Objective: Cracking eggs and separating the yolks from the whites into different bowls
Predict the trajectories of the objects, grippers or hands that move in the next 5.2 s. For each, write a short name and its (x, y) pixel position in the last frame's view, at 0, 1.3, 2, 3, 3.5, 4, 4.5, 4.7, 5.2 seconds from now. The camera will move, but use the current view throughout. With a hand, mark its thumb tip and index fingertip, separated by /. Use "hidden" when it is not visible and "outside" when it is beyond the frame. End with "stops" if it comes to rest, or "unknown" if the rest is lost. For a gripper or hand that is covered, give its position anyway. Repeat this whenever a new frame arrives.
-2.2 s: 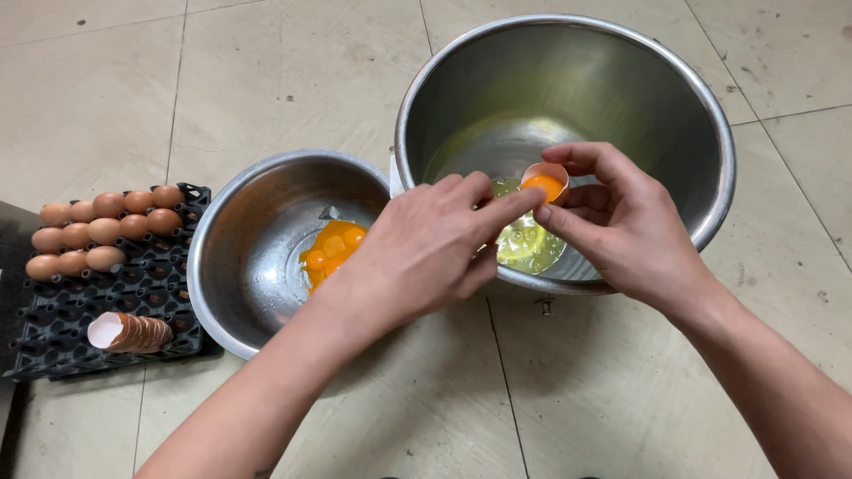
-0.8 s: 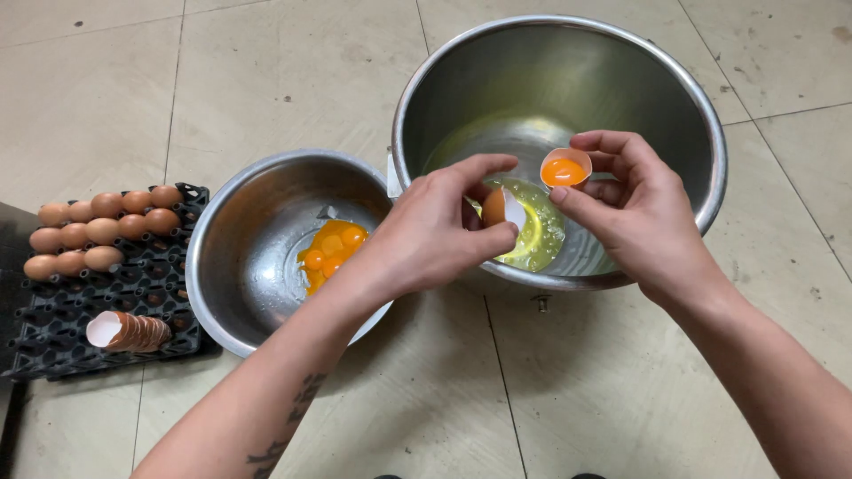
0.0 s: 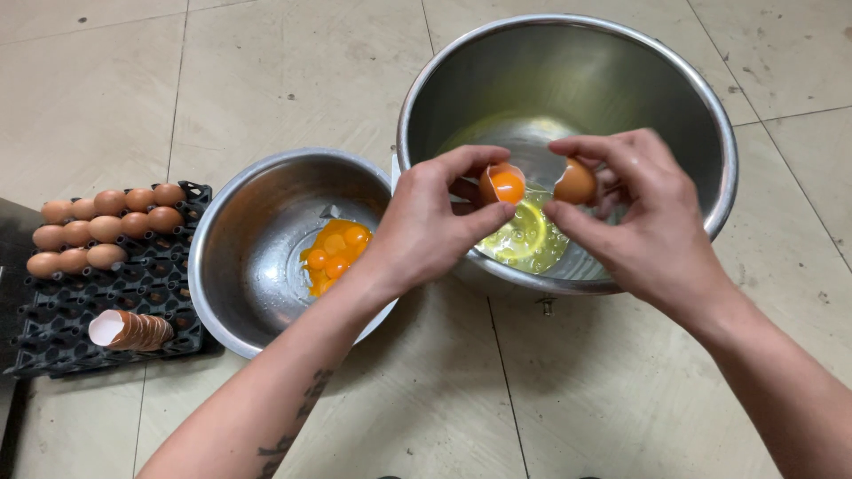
brown eggshell half: (575, 182) (545, 189) (355, 218) (112, 320) stops
brown eggshell half: (502, 184) hidden (363, 221) hidden hidden hidden hidden hidden hidden
brown egg: (106, 257) (106, 257) (106, 257) (106, 257) (106, 231) (105, 205) (355, 229) (424, 242) (503, 241)
left hand: (504, 212)/(506, 160) (306, 222)/(305, 185) (369, 253)/(355, 185) (87, 274)/(84, 260) (137, 235)/(124, 227) (135, 200)/(110, 195) (354, 233)/(377, 186) (443, 265)/(447, 203) (493, 286)/(529, 240)
right hand: (553, 208)/(555, 151) (551, 214)/(545, 156) (386, 253)/(368, 190) (350, 259)/(345, 228) (348, 248)/(345, 243) (351, 246)/(343, 241) (524, 215)/(498, 188) (531, 254)/(510, 236) (516, 292)/(510, 280)

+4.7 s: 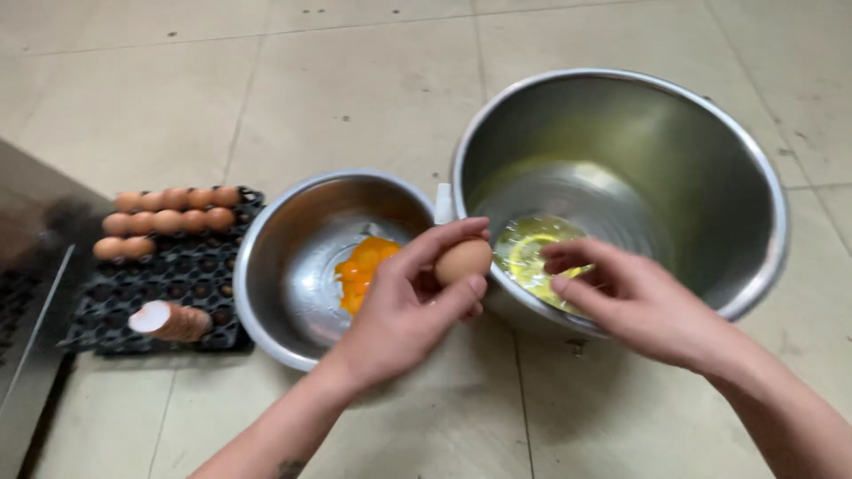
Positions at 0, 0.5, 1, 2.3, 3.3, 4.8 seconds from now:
brown egg: (463, 263) (539, 270) (539, 269) (538, 268) (565, 237) (574, 234)
left hand: (478, 288)/(486, 229) (523, 314)/(563, 273) (527, 315)/(563, 275) (526, 311)/(558, 272) (554, 221)/(559, 196) (569, 244)/(557, 214)
right hand: (563, 286)/(542, 266) (544, 323)/(538, 311) (546, 321)/(534, 309) (543, 318)/(531, 309) (571, 262)/(555, 208) (581, 248)/(588, 216)

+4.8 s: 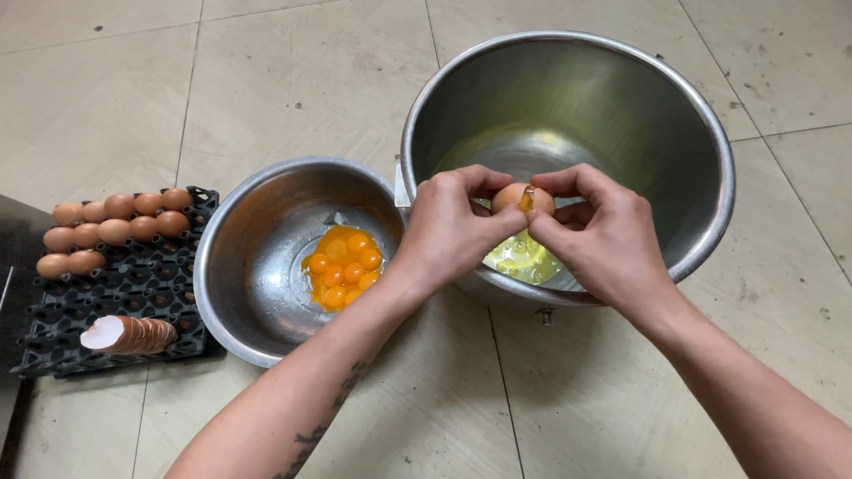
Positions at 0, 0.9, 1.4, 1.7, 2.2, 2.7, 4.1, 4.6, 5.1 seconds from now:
brown egg: (522, 204) (502, 190) (502, 191) (486, 162) (485, 181) (508, 208) (484, 182) (491, 176) (455, 157)
brown eggshell half: hidden (557, 198) (524, 210) (527, 201) (540, 197) (538, 197) (552, 212) (518, 235) (554, 206)
left hand: (521, 214)/(509, 186) (483, 176)/(506, 186) (509, 192)/(506, 178) (488, 190)/(501, 136) (503, 176)/(496, 171) (512, 183)/(514, 184) (482, 157)/(494, 176) (484, 157)/(496, 166) (443, 146)/(461, 143)
right hand: (533, 217)/(538, 185) (577, 193)/(556, 175) (547, 198)/(516, 188) (554, 197)/(525, 179) (566, 188)/(537, 174) (562, 189)/(533, 172) (547, 217)/(529, 169) (517, 228)/(498, 182) (566, 195)/(545, 173)

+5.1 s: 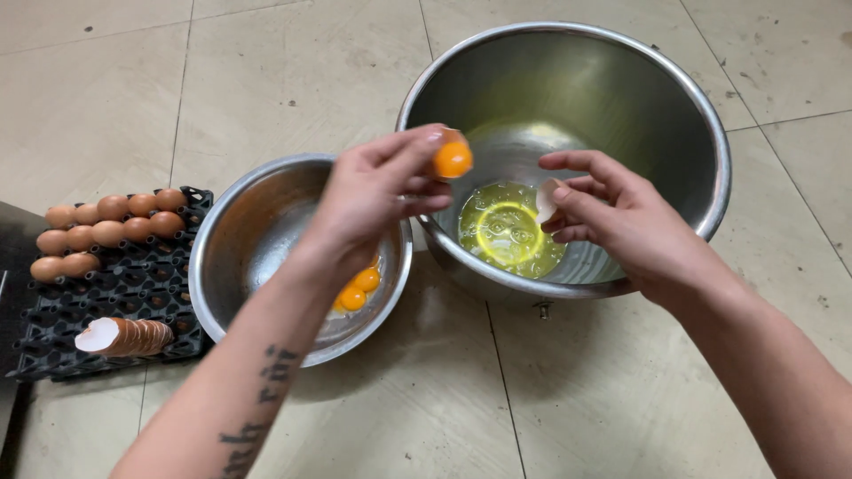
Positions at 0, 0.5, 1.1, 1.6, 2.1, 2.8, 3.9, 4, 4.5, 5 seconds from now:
brown egg: (449, 153) (437, 165) (421, 180) (466, 199) (79, 296) (115, 319) stops
brown eggshell half: (549, 201) (538, 200) (518, 206) (469, 204) (85, 298) hidden hidden hidden hidden hidden
brown egg: (80, 265) (80, 265) (80, 265) (80, 265) (80, 265) (80, 265) (133, 197) (213, 210) (447, 248) (500, 235)
left hand: (435, 142)/(453, 139) (299, 236)/(312, 194) (425, 208)/(420, 151) (463, 236)/(465, 180) (96, 306)/(73, 283) (121, 259)/(103, 244) (125, 204)/(145, 168) (199, 214)/(222, 175) (461, 274)/(478, 226) (495, 281)/(523, 236)
right hand: (560, 190)/(540, 167) (557, 189)/(532, 179) (544, 194)/(507, 185) (542, 211)/(502, 160) (361, 265)/(344, 245) (309, 256)/(315, 248) (339, 240)/(330, 238) (381, 226)/(359, 218) (530, 254)/(506, 243) (518, 285)/(511, 277)

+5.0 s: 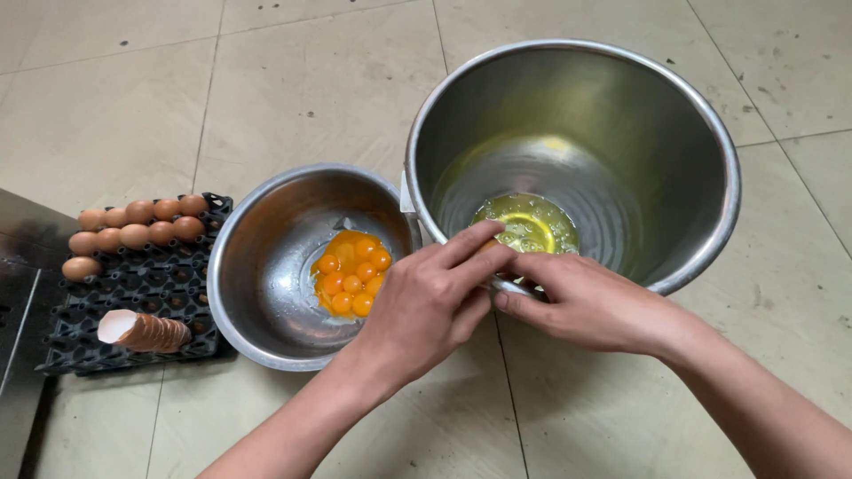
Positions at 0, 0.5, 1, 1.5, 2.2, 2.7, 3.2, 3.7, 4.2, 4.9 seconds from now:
brown egg: (489, 250) (488, 248) (489, 247) (491, 247) (489, 240) (486, 236) (517, 220) (519, 221) (521, 218) (480, 176)
left hand: (484, 296)/(511, 251) (487, 293)/(510, 251) (491, 292)/(512, 252) (491, 293)/(514, 254) (491, 286)/(513, 249) (486, 226)/(510, 212) (505, 233)/(512, 199) (515, 238)/(510, 202) (516, 234)/(510, 198) (468, 179)/(475, 167)
right hand: (509, 299)/(505, 291) (507, 300)/(502, 290) (506, 299)/(509, 296) (508, 298)/(508, 296) (509, 299)/(499, 284) (510, 265)/(491, 197) (520, 247)/(511, 196) (521, 244)/(520, 199) (530, 233)/(536, 198) (561, 231)/(567, 181)

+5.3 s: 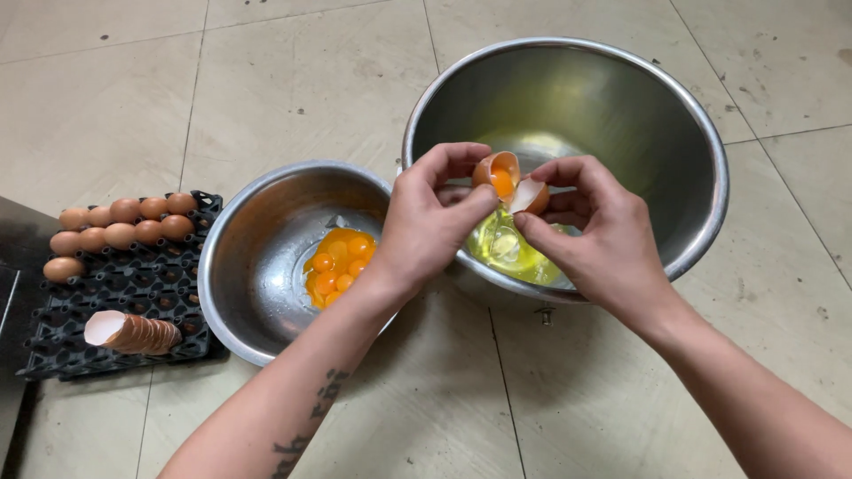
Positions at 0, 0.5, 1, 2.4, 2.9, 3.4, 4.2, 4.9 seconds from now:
brown egg: (497, 174) (455, 142) (493, 178) (473, 176) (497, 184) (479, 172) (471, 185) (465, 181)
brown eggshell half: (530, 198) (526, 188) (533, 185) (536, 188) (544, 183) (515, 227) (528, 226) (540, 218)
left hand: (490, 194)/(489, 160) (455, 180)/(467, 105) (499, 211)/(512, 147) (479, 205)/(488, 148) (493, 211)/(504, 157) (481, 201)/(495, 129) (471, 202)/(492, 159) (461, 200)/(479, 155)
right hand: (524, 225)/(532, 182) (529, 218)/(540, 175) (535, 213)/(543, 166) (531, 217)/(535, 169) (534, 211)/(537, 155) (512, 253)/(489, 193) (523, 250)/(497, 197) (533, 242)/(514, 180)

